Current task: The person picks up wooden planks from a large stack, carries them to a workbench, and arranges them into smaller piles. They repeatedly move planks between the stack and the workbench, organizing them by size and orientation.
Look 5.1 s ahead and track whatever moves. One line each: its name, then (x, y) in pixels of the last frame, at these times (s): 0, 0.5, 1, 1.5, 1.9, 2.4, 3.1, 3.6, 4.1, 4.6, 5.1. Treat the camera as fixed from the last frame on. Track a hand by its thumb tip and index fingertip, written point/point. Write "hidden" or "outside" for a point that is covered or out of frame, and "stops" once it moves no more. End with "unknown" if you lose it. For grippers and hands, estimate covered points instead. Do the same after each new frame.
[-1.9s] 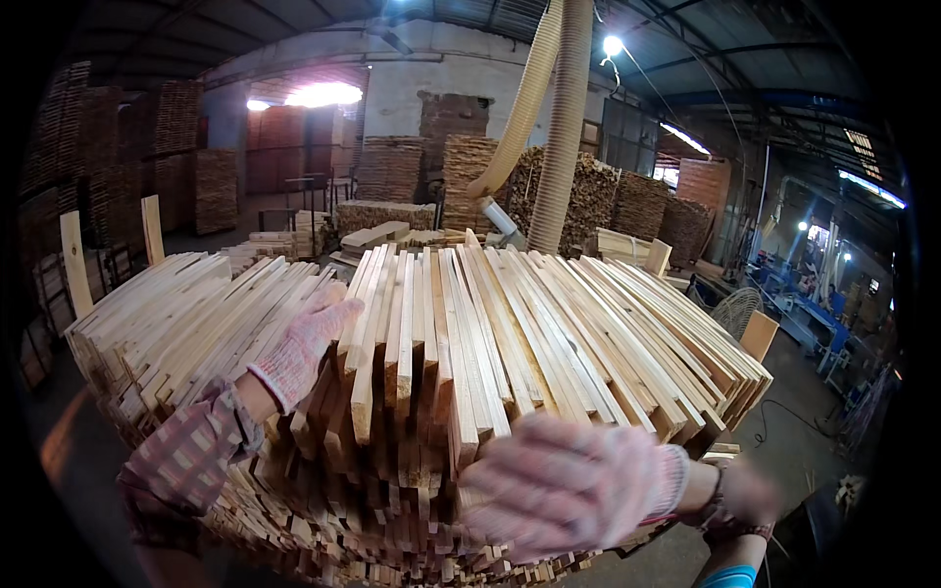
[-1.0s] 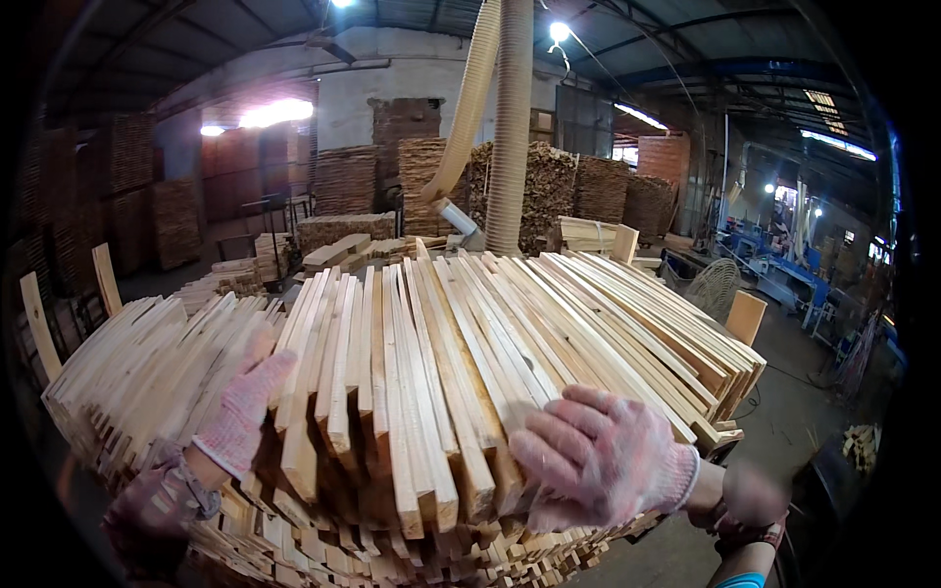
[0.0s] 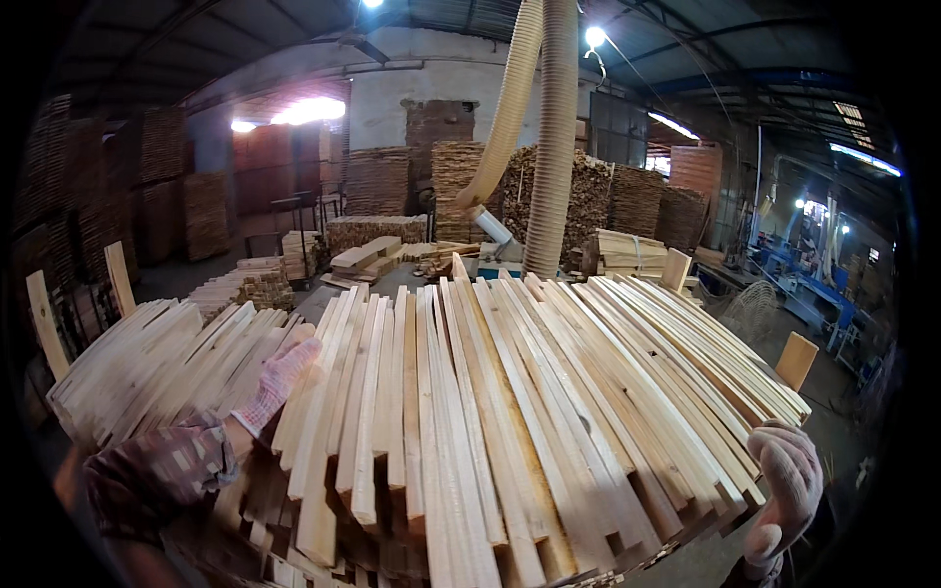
wooden plank with long dark streak: hidden hidden hidden hidden hidden hidden (568, 398) (700, 373) (730, 514) (631, 466) (616, 484)
left hand: (308, 349)/(313, 340) (301, 343)/(316, 333) (301, 335)/(315, 330) (473, 276)/(459, 266) (484, 303)/(480, 299) (463, 290)/(454, 283) (521, 142)/(525, 179) (358, 290)/(358, 278) (300, 379)/(320, 350) (347, 379)/(350, 374) (366, 405)/(379, 397)
right hand: (759, 550)/(769, 437) (610, 578)/(632, 490) (635, 544)/(625, 475) (612, 545)/(598, 501) (603, 552)/(603, 501) (618, 547)/(614, 507) (598, 475)/(614, 422) (693, 463)/(686, 401) (741, 555)/(705, 514) (616, 585)/(590, 534) (611, 572)/(605, 519)

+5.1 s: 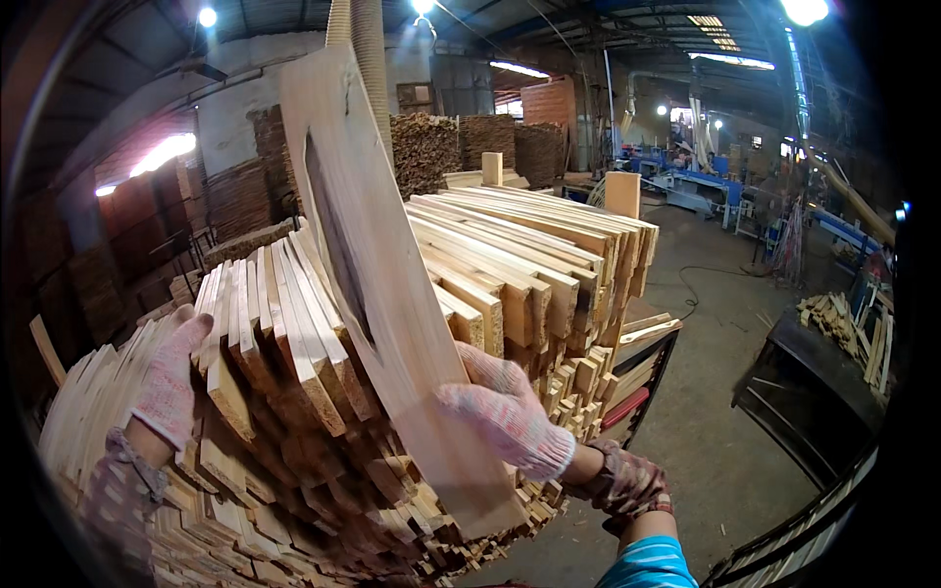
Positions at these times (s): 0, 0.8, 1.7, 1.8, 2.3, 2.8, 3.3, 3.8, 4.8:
wooden plank with long dark streak: (397, 301) (563, 255) (606, 246) (596, 223) (625, 200) (449, 212) (370, 152) (384, 193) (764, 393)
left hand: (200, 317)/(211, 311) (124, 296)/(136, 292) (146, 315)/(159, 316) (143, 316)/(156, 316) (149, 310)/(162, 311) (164, 322)/(168, 320) (171, 313)/(182, 311) (130, 269)/(127, 240) (708, 425)/(713, 413)
right hand: (441, 394)/(421, 351) (585, 302)/(550, 288) (616, 296)/(599, 282) (619, 279)/(600, 266) (656, 199)/(639, 204) (496, 210)/(512, 196) (403, 159)/(419, 159) (437, 183)/(449, 192) (769, 404)/(762, 402)

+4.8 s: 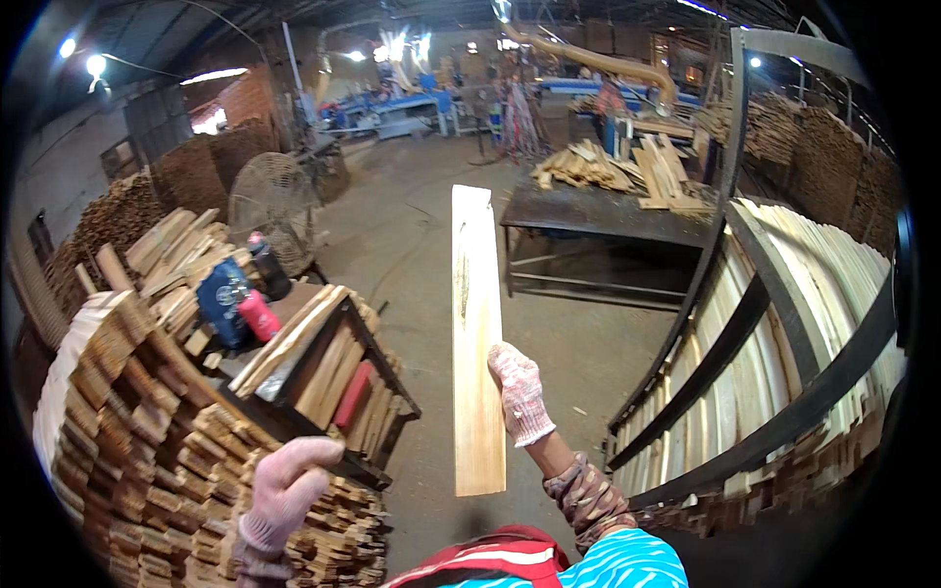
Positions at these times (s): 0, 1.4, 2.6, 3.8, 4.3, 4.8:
wooden plank with long dark streak: (476, 341) (641, 222) (660, 192) (649, 203) (586, 168) (586, 168)
wooden plank with many knots: hidden hidden (668, 169) (667, 168) (660, 161) (650, 158)
left hand: (322, 481)/(332, 456) (641, 203)/(645, 208) (648, 189)/(648, 195) (658, 219)/(658, 224) (582, 173)/(573, 176) (626, 233)/(626, 234)
right hand: (493, 353)/(482, 352) (651, 270)/(656, 279) (670, 208)/(666, 211) (678, 212)/(684, 207) (678, 207)/(684, 200) (672, 192)/(675, 184)

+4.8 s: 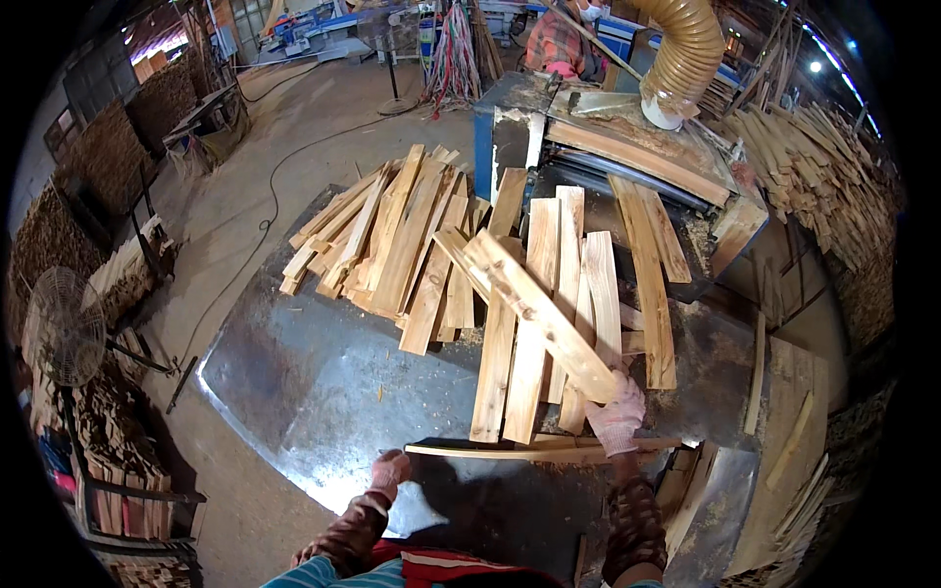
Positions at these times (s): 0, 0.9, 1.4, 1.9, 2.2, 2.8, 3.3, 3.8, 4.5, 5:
wooden plank with many knots: (544, 316) (457, 398) (449, 394) (410, 431) (382, 463) (370, 472) (357, 468) (386, 467) (394, 464) (361, 461)
pale wooden plank: (531, 331) (531, 331) (532, 312) (510, 380) (464, 458) (392, 496) stops
yellowish knotted wooden plank: (512, 453) (512, 453) (512, 453) (512, 453) (512, 453) (491, 451) (502, 437) (479, 440) (483, 476) (478, 460)
left hand: (406, 456)/(406, 458) (450, 446)/(468, 447) (415, 425)/(453, 444) (380, 449)/(424, 465) (361, 481)/(405, 486) (359, 484)/(400, 492) (376, 487)/(391, 486) (415, 496)/(420, 497) (430, 495)/(428, 488) (374, 475)/(359, 454)
right hand: (588, 398)/(614, 375) (549, 409)/(565, 393) (551, 399)/(550, 396) (534, 440)/(532, 428) (520, 506)/(514, 491) (498, 466)/(509, 444) (531, 452)/(541, 418) (499, 478)/(517, 463) (513, 483)/(518, 478) (505, 517)/(523, 484)

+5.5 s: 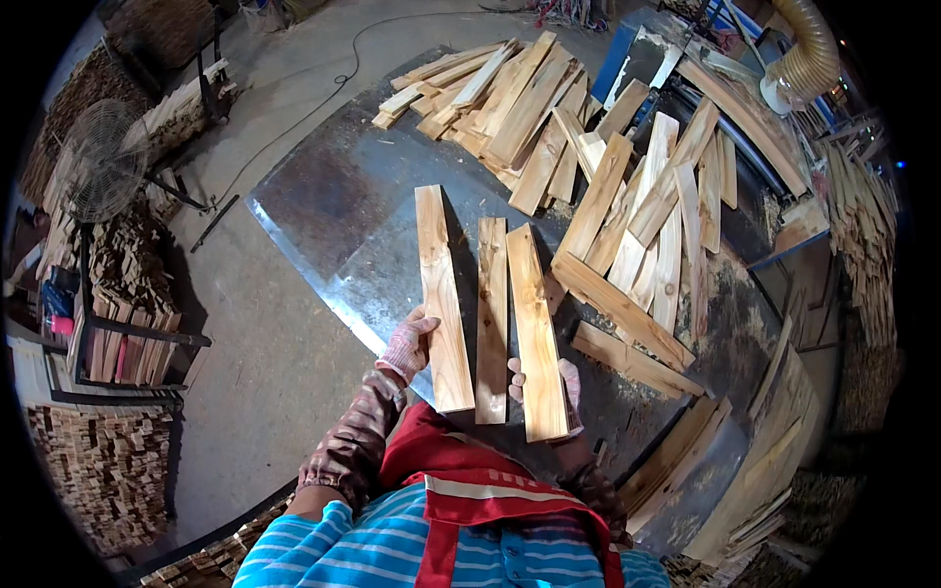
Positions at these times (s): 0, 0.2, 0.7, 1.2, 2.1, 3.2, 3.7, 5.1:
wooden plank with many knots: (443, 298) (443, 298) (423, 307) (459, 306) (479, 290) (464, 328) (461, 307) (463, 299)
pale wooden plank: (493, 320) (493, 320) (493, 320) (493, 320) (493, 320) (518, 307) (518, 315) hidden
yellowish knotted wooden plank: (537, 331) (541, 332) (543, 331) (552, 331) (525, 296) (501, 324) (493, 320) hidden
orange-brown wooden plank: (623, 310) (623, 310) (623, 310) (623, 310) (623, 310) (627, 316) (616, 323) (640, 369)
tapered wooden plank: (635, 362) (635, 362) (635, 362) (635, 362) (635, 362) (635, 362) (635, 362) (634, 383)
left hand: (436, 321)/(442, 305) (431, 318)/(439, 306) (425, 321)/(443, 316) (449, 327)/(461, 344) (474, 339)/(464, 343) (461, 339)/(455, 320) (455, 328)/(447, 313) (458, 347)/(450, 335)
right hand: (566, 360)/(524, 354) (571, 361)/(525, 355) (576, 362)/(524, 361) (587, 375)/(541, 365) (504, 379)/(548, 349) (617, 328)/(632, 308) (614, 323)/(621, 307) (610, 369)/(614, 349)

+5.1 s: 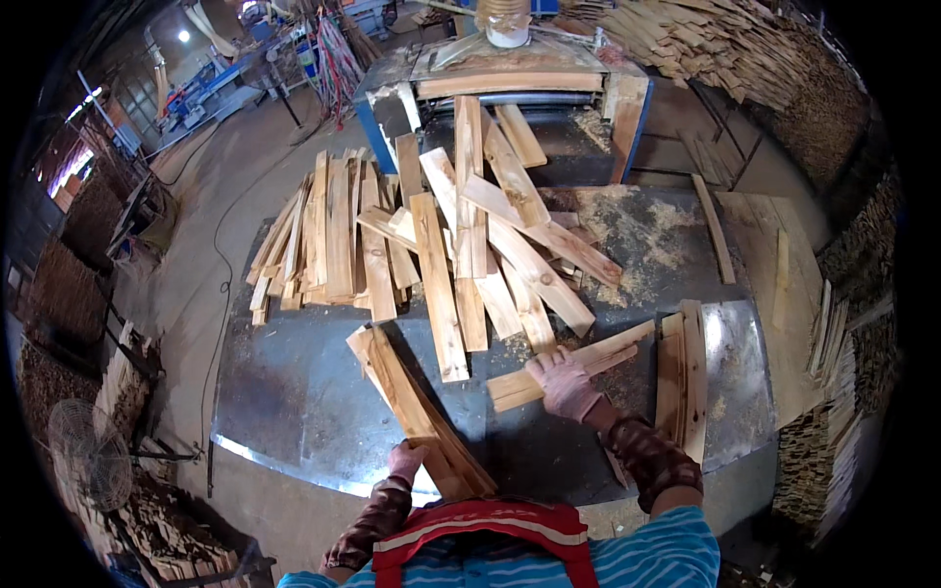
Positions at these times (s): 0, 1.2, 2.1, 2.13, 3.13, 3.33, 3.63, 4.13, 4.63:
orange-brown wooden plank: (568, 365) (500, 253) (309, 224) (309, 224) (309, 224) hidden hidden hidden hidden
tan wooden plank: (438, 287) (438, 287) (438, 287) (438, 287) (346, 329) (372, 364) (404, 399) (404, 390) (400, 375)
light wooden plank: (470, 184) (470, 184) (460, 203) (454, 210) (416, 401) (416, 404) hidden hidden hidden
pinkish plank with dark reddish end: (541, 231) (541, 231) (541, 231) (541, 231) (541, 231) (541, 231) (541, 231) (541, 231) (568, 323)
left hand: (427, 449)/(417, 443) (456, 360)/(455, 339) (424, 329)/(416, 326) (432, 332)/(424, 329) (361, 370)/(378, 369) (369, 405)/(386, 416) (414, 443)/(414, 451) (432, 409)/(420, 398) (517, 365)/(504, 344)
right hand: (544, 384)/(535, 365) (500, 352)/(522, 313) (481, 317)/(503, 273) (484, 326)/(504, 283) (465, 478)/(465, 437) (446, 474)/(444, 450) (503, 393)/(519, 381) (562, 358)/(566, 357) (603, 329)/(598, 328)

